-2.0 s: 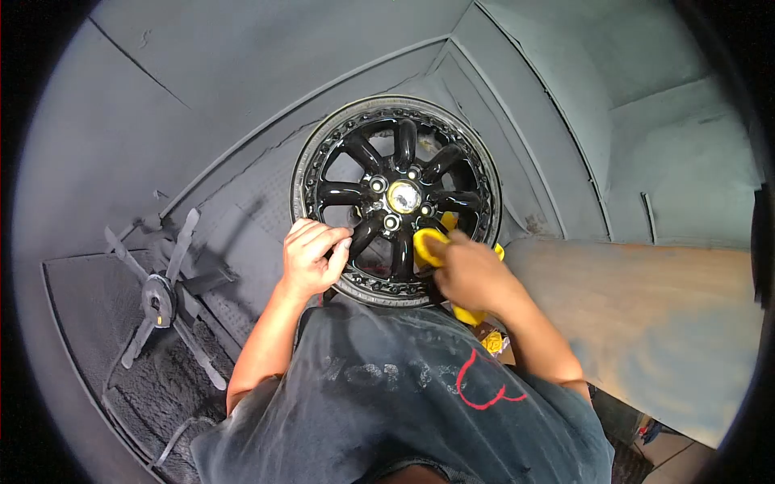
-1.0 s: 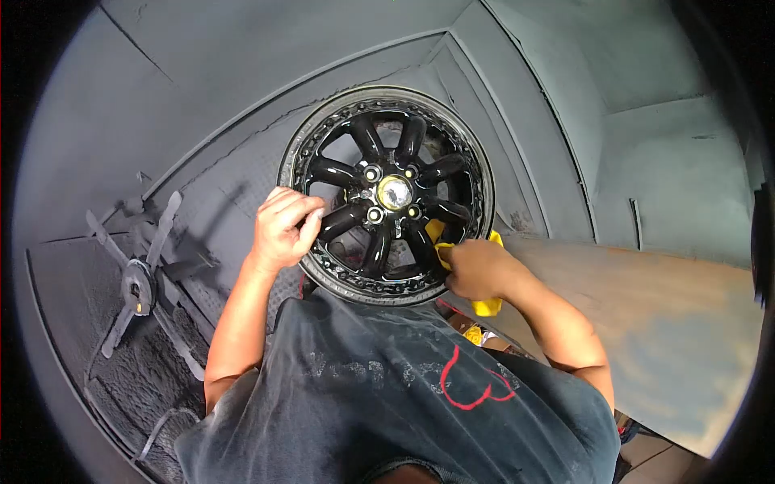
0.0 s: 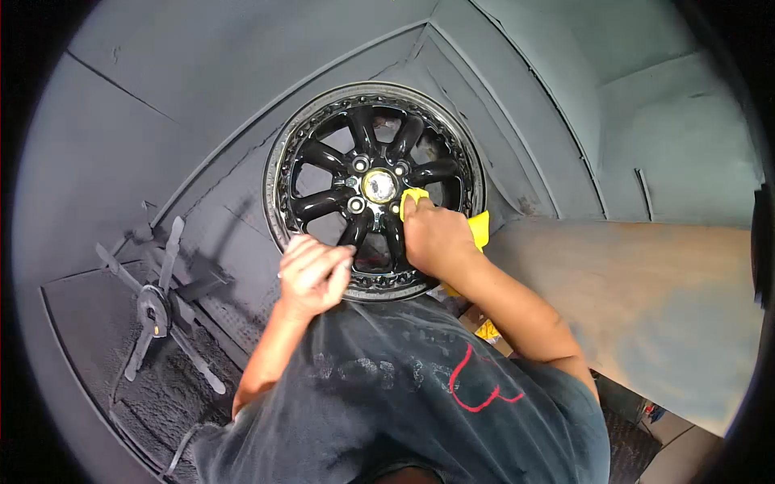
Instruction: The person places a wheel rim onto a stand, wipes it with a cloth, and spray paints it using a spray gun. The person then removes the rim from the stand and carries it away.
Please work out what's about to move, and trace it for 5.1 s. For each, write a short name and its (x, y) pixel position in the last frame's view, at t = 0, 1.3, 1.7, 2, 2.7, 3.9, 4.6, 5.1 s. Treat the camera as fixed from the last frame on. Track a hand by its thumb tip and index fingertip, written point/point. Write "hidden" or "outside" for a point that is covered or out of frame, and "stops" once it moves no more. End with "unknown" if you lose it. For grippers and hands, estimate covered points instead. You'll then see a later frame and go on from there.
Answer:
black spoked wheel rim: (377, 189) (360, 184) (362, 184) (366, 185) (358, 187) (355, 187) (345, 194) (355, 194)
yellow cloth: (448, 220) (408, 218) (401, 218) (400, 216) (441, 254) (422, 249) (390, 207) (375, 235)
left hand: (341, 253)/(343, 249) (329, 249)/(331, 244) (328, 245)/(329, 241) (330, 246)/(330, 241) (302, 227)/(303, 222) (333, 251)/(333, 242) (311, 237)/(311, 230) (305, 229)/(306, 224)
right hand: (424, 231)/(422, 204) (422, 248)/(405, 211) (408, 241)/(393, 207) (405, 242)/(386, 215) (425, 221)/(427, 211) (434, 269)/(423, 239) (403, 237)/(392, 205) (391, 263)/(371, 232)

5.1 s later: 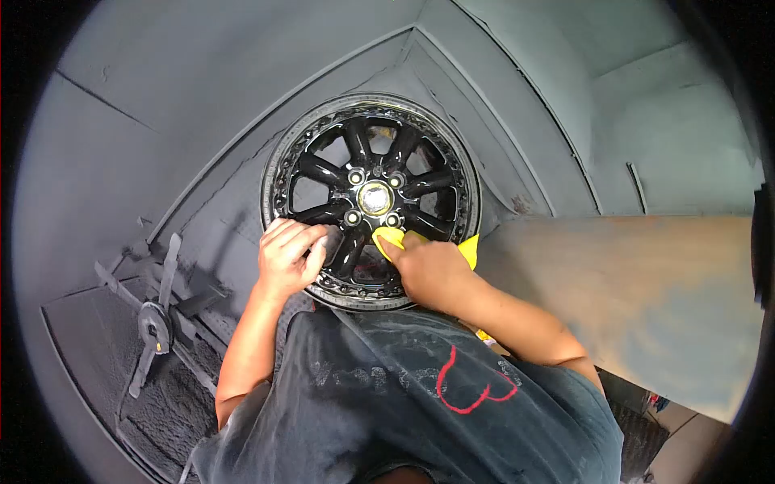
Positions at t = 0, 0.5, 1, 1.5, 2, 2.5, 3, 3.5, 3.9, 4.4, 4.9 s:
yellow cloth: (392, 242) (465, 257) (479, 257) (486, 239) (479, 264) (482, 262) (467, 285) (454, 281) (448, 284) (453, 274) (441, 287)
left hand: (323, 237)/(324, 232) (325, 234)/(327, 229) (294, 215)/(293, 210) (268, 166)/(270, 182) (344, 322)/(342, 328) (238, 194)/(258, 206) (280, 270)/(297, 262) (259, 227)/(283, 236) (262, 231)/(283, 236) (333, 309)/(338, 328) (275, 244)/(292, 247)
right hand: (411, 269)/(388, 239) (458, 249)/(451, 224) (471, 246)/(464, 234) (475, 219)/(458, 181) (473, 233)/(466, 203) (475, 243)/(472, 205) (464, 276)/(467, 236) (453, 306)/(454, 263) (448, 312)/(450, 269) (445, 302)/(452, 259) (438, 321)/(447, 276)

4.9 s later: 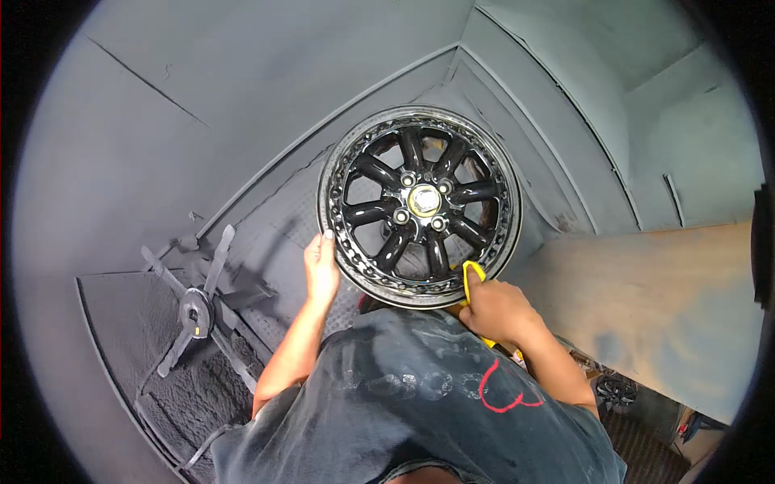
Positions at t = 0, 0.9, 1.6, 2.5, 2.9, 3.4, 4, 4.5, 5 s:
yellow cloth: (473, 280) (458, 291) (449, 311) (507, 350) (596, 381) (632, 359) hidden hidden hidden
left hand: (327, 233)/(341, 239) (319, 246)/(340, 263) (345, 258)/(359, 270) (463, 359)/(456, 353) (483, 399)/(477, 394) (419, 434)/(417, 433) outside outside outside
right hand: (469, 311)/(480, 271) (467, 312)/(443, 265) (412, 306)/(416, 294) (519, 381)/(517, 372) (619, 381)/(617, 373) (644, 346)/(636, 347) (460, 376)/(460, 366) (436, 423)/(434, 410) (433, 435)/(431, 421)

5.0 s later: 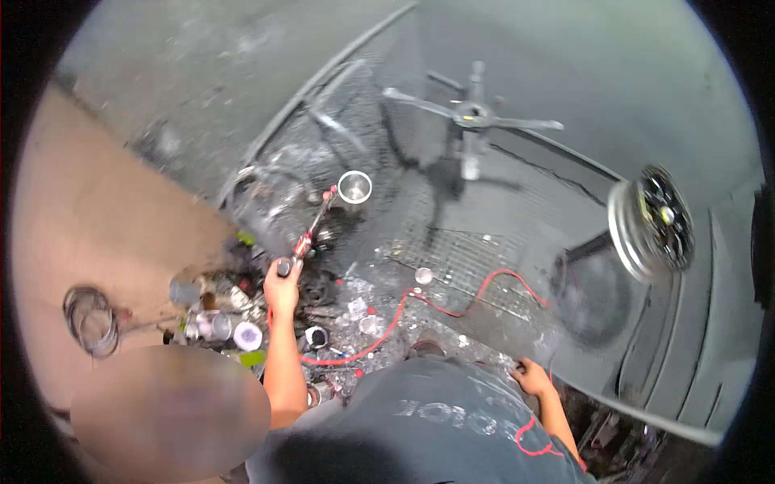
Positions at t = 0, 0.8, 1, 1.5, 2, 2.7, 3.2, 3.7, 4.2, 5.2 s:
black spoked wheel rim: (654, 223) (654, 223) (654, 223) (654, 223) (657, 219) (656, 222) (663, 217) (653, 222) (659, 221) (684, 223)
spray gun with metal cup and red hose: (327, 208) (684, 354) (704, 347) (723, 301) (709, 225) (707, 188) (723, 214) (715, 225) (720, 274) (712, 253)
left hand: (300, 264)/(290, 264) (620, 384)/(622, 365) (633, 399)/(640, 371) (627, 363)/(619, 363) (654, 212)/(658, 205) (652, 195)/(662, 190) (667, 189)/(669, 188) (665, 191)/(664, 187) (663, 222)/(662, 198) (658, 247)/(670, 256)
right hand: (510, 373)/(518, 362) (667, 343)/(671, 337) (691, 346)/(692, 340) (710, 310)/(708, 301) (690, 256)/(684, 253) (690, 222)/(686, 224) (711, 233)/(710, 226) (697, 249)/(694, 244) (701, 285)/(698, 282) (685, 277)/(681, 274)

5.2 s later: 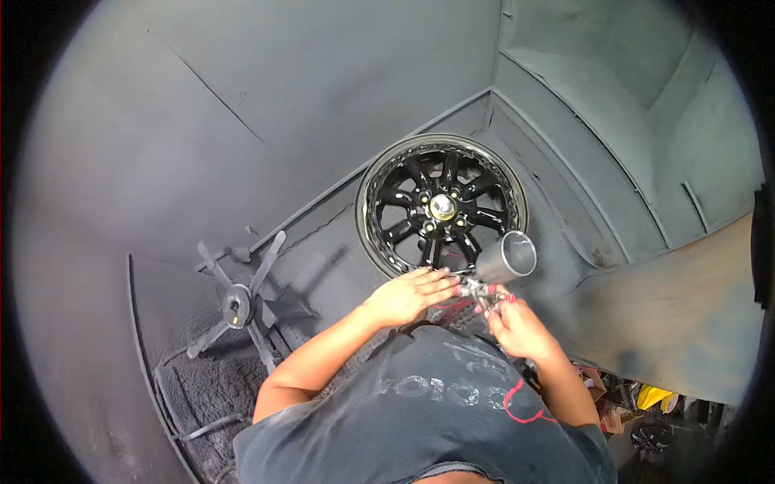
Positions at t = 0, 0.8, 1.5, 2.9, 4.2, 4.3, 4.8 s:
black spoked wheel rim: (442, 209) (416, 211) (434, 212) (432, 211) (435, 216) (434, 216) (428, 216)
spray gun with metal cup and red hose: (489, 281) (540, 237) (559, 292) (546, 232) (553, 236) (563, 239) (549, 247)
left hand: (425, 304)/(453, 288) (378, 324)/(380, 315) (411, 295)/(416, 297) (405, 299)/(410, 297) (383, 284)/(392, 284) (377, 274)/(386, 275) (365, 268)/(378, 267)
right hand: (485, 314)/(479, 311) (519, 268)/(520, 252) (542, 334)/(532, 323) (533, 267)/(535, 265) (538, 268)/(542, 264) (547, 268)/(551, 255) (533, 280)/(537, 279)

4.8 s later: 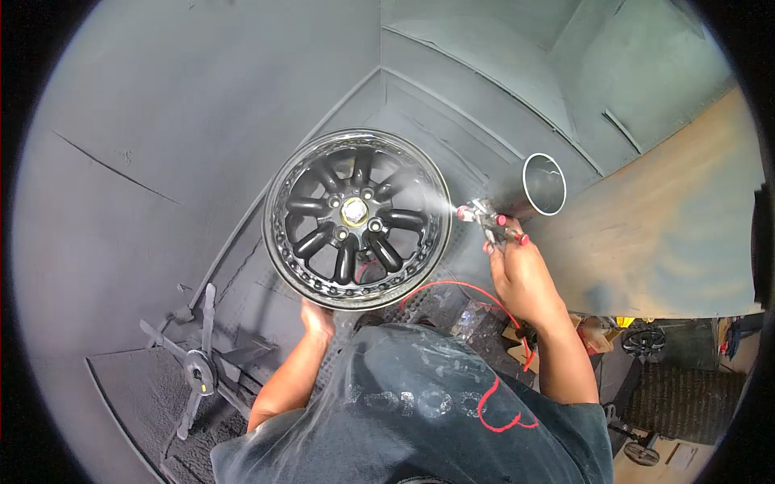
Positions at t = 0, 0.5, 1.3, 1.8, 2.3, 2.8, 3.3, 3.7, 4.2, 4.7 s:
spray gun with metal cup and red hose: (499, 213) (494, 196) (473, 224) (506, 210) (481, 236) (487, 234) (443, 297) (473, 248) (445, 283) (470, 244)
left hand: (306, 288)/(317, 283) (323, 288)/(331, 286) (343, 299)/(354, 296) (296, 274)/(301, 268) (319, 295)/(326, 290) (317, 286)/(323, 283) (344, 298)/(351, 298) (341, 302)/(343, 297) (329, 290)/(338, 288) (341, 297)/(344, 291)
right hand: (493, 251)/(496, 248) (490, 230)/(489, 224) (472, 261)/(468, 258) (495, 244)/(496, 225) (476, 272)/(476, 275) (483, 273)/(478, 257) (448, 336)/(434, 322) (468, 286)/(473, 281) (450, 320)/(447, 310) (466, 286)/(467, 274)

